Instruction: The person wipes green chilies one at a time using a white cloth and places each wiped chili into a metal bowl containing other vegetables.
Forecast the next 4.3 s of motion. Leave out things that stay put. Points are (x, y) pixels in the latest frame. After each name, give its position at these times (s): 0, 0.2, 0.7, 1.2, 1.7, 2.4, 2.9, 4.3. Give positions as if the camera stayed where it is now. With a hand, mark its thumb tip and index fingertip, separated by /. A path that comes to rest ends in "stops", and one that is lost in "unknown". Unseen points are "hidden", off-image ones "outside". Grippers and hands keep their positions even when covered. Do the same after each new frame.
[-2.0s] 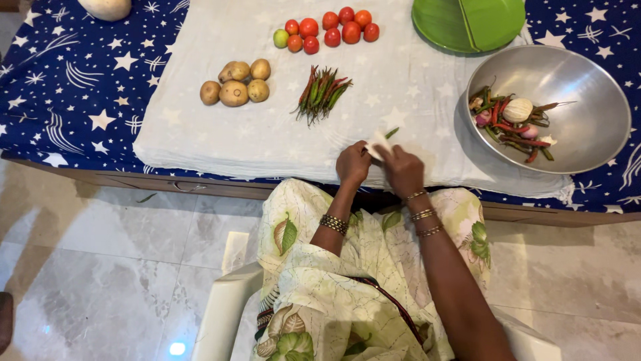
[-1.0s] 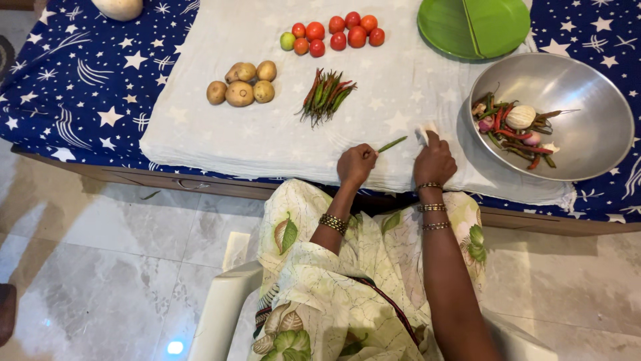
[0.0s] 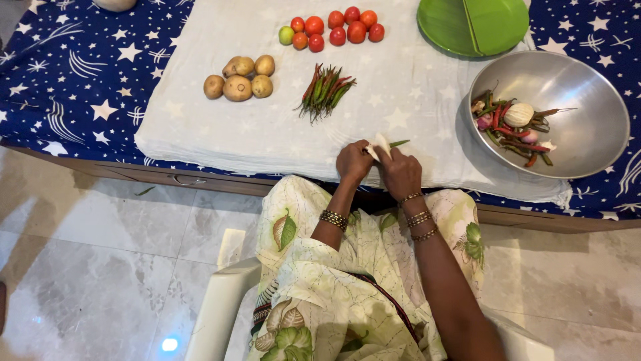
green chili: (396, 144) (391, 146) (394, 140) (379, 149) (391, 141) stops
small white wiping cloth: (379, 146) (412, 140) (377, 144) (392, 143) (431, 131) (422, 130) (432, 134) (423, 137)
left hand: (380, 156)/(373, 154) (378, 152)/(373, 157) (371, 152)/(373, 149) (372, 152)/(373, 152) (374, 147)/(374, 149) (374, 146)/(374, 148) (376, 148)/(375, 150) (372, 144)/(372, 149)
right hand: (384, 158)/(379, 146) (421, 150)/(415, 136) (376, 157)/(375, 145) (401, 152)/(393, 139) (428, 149)/(433, 127) (421, 143)/(420, 127) (435, 147)/(433, 130) (431, 146)/(427, 136)

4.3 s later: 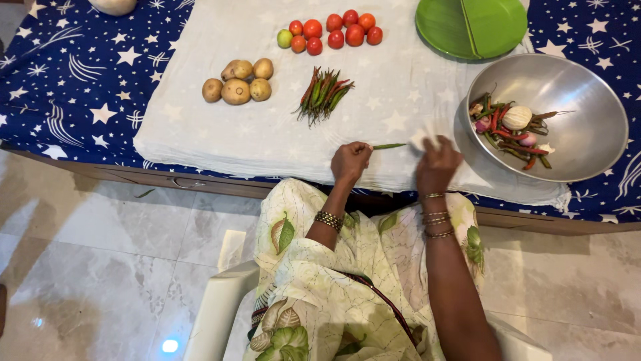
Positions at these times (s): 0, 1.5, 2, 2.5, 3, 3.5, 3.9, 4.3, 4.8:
small white wiping cloth: (422, 140) (375, 147) (422, 140) (438, 137) (404, 137) (373, 147) (415, 134) (404, 139) (376, 147)
right hand: (429, 149)/(425, 140) (384, 162)/(382, 145) (425, 150)/(427, 132) (437, 154)/(434, 140) (405, 148)/(406, 140) (381, 162)/(374, 149) (423, 150)/(418, 137) (415, 148)/(411, 139) (386, 158)/(378, 153)

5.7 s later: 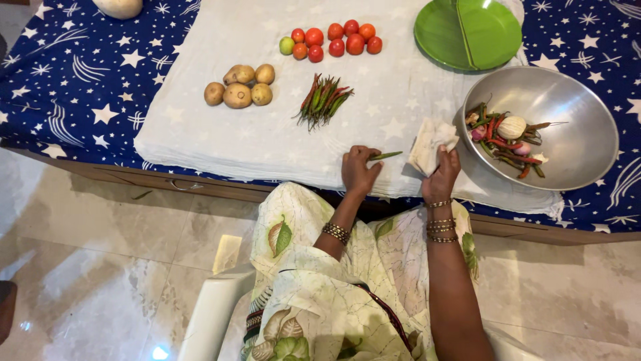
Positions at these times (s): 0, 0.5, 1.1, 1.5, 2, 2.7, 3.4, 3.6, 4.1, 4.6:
green chili: (387, 155) (387, 157) (388, 158) (389, 159) (385, 156) (387, 154) (391, 154) (390, 152) (390, 154) (382, 142)
small white wiping cloth: (431, 145) (388, 157) (377, 161) (439, 149) (404, 152) (408, 152) (424, 149) (421, 145) (415, 143) (422, 155)
left hand: (382, 164)/(378, 154) (375, 163)/(372, 158) (367, 162)/(369, 154) (377, 158)/(370, 159) (376, 158)/(369, 160) (378, 156)/(368, 160) (378, 155)/(368, 160) (377, 155)/(369, 159) (374, 157)/(369, 158) (370, 154)/(370, 155)
right hand: (438, 149)/(440, 142) (402, 160)/(391, 152) (390, 166)/(379, 153) (438, 157)/(442, 148) (417, 160)/(411, 154) (418, 156)/(415, 149) (433, 159)/(429, 147) (433, 159)/(427, 143) (423, 155)/(421, 143) (425, 157)/(422, 156)

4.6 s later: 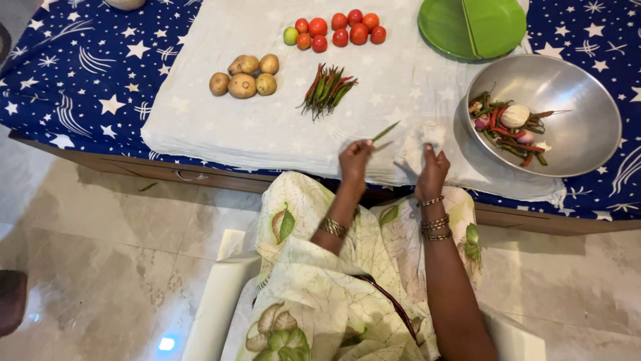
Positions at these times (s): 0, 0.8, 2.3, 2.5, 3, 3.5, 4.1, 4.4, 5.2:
small white wiping cloth: (425, 144) (355, 190) (372, 125) (379, 122) (398, 110) (401, 108) (391, 109) (393, 113) (403, 114)
left hand: (372, 144)/(372, 144) (360, 206)/(359, 195) (370, 144)/(371, 140) (375, 140)/(377, 141) (383, 128)/(384, 135) (388, 129)/(390, 134) (388, 123)/(386, 119) (389, 125)/(386, 126) (391, 128)/(389, 131)
right hand: (427, 146)/(425, 146) (357, 206)/(355, 188) (376, 126)/(367, 124) (389, 119)/(373, 123) (406, 108)/(389, 111) (411, 105)/(392, 108) (404, 107)/(384, 104) (403, 111)/(387, 108) (414, 110)/(399, 110)

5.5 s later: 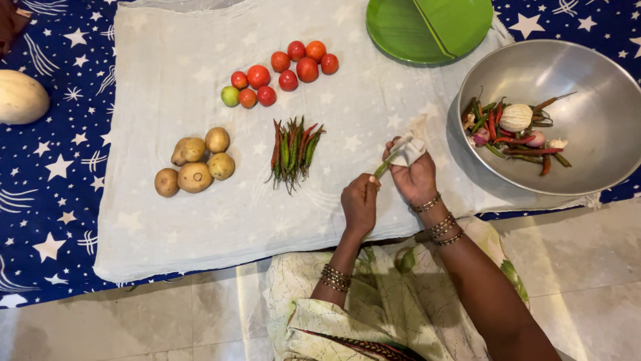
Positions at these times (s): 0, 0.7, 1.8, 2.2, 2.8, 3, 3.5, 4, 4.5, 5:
green chili: (385, 165) hidden hidden hidden (384, 174) (386, 169) (371, 162) (356, 156) (341, 149) (285, 150)
small white wiping cloth: (410, 146) (376, 164) (365, 164) (370, 168) (392, 159) (401, 154) (360, 172) (378, 161) (391, 152) (388, 155)
left hand: (372, 177)/(377, 186) (376, 184)/(374, 190) (369, 179)/(369, 178) (375, 182)/(372, 182) (385, 185)/(382, 187) (379, 178)/(380, 183) (369, 183)/(369, 186) (379, 183)/(377, 185) (338, 171)/(345, 165) (289, 165)/(285, 167)
right hand: (410, 141)/(400, 138) (390, 153)/(368, 164) (371, 161)/(363, 151) (379, 154)/(363, 161) (403, 143)/(384, 155) (411, 141)/(396, 147) (363, 167)/(354, 162) (388, 147)/(370, 160) (404, 140)/(380, 149) (400, 140)/(379, 152)

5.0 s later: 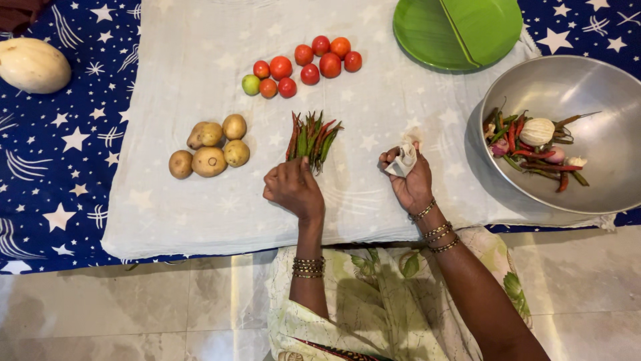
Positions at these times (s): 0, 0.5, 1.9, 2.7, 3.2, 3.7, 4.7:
small white wiping cloth: (405, 156) (403, 156) (387, 150) stops
left hand: (305, 158)/(302, 161) (300, 160)/(299, 158) (582, 163)/(581, 163) (544, 102)/(541, 88) (561, 199)/(572, 185) (524, 134)/(531, 130) (540, 117)/(543, 110)
right hand: (418, 142)/(395, 153) (417, 142)/(394, 154) (397, 141)/(378, 148) (396, 139)/(377, 144) (392, 141)/(374, 146) (392, 141)/(374, 146) (397, 139)/(377, 146)

